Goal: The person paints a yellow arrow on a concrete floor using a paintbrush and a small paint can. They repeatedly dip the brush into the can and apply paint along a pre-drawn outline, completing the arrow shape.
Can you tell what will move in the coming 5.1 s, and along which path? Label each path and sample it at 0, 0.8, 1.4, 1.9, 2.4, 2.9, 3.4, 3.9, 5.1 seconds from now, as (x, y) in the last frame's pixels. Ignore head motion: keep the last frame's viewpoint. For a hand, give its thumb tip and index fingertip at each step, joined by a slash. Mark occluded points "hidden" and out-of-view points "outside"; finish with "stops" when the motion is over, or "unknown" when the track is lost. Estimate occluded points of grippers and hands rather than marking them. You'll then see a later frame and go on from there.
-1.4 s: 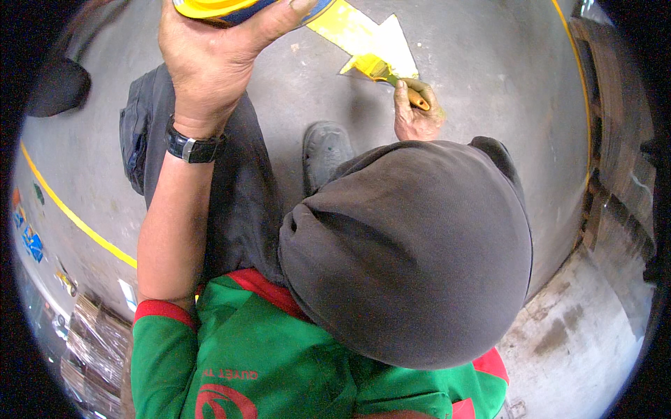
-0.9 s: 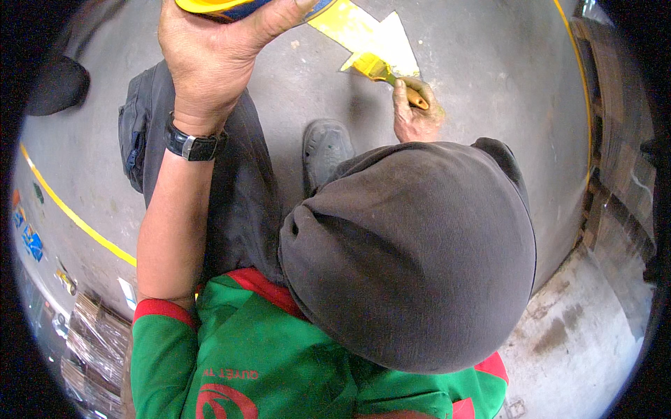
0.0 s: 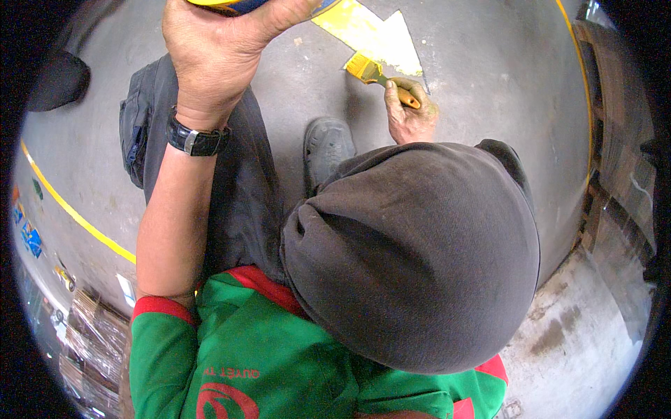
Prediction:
blue can of yellow paint: (252, 5) (226, 18) (222, 1) (220, 1) (211, 1) (211, 1) (210, 2) (199, 7) (97, 59)
paintbrush with orange and green handle: (383, 81) (379, 78) (381, 81) (372, 70) (388, 80) (393, 86) (394, 84) (393, 70) (411, 79)
left hand: outside (281, 27)/outside (237, 22)/outside (235, 24)/outside (229, 26)/outside (221, 23)/outside (219, 22)/outside (209, 31)/outside (92, 106)/(72, 61)
right hand: (389, 85)/(393, 82) (388, 85)/(391, 83) (385, 84)/(389, 85) (378, 70)/(379, 71) (389, 79)/(391, 78) (395, 87)/(398, 86) (397, 81)/(398, 82) (397, 67)/(397, 70) (425, 82)/(427, 84)

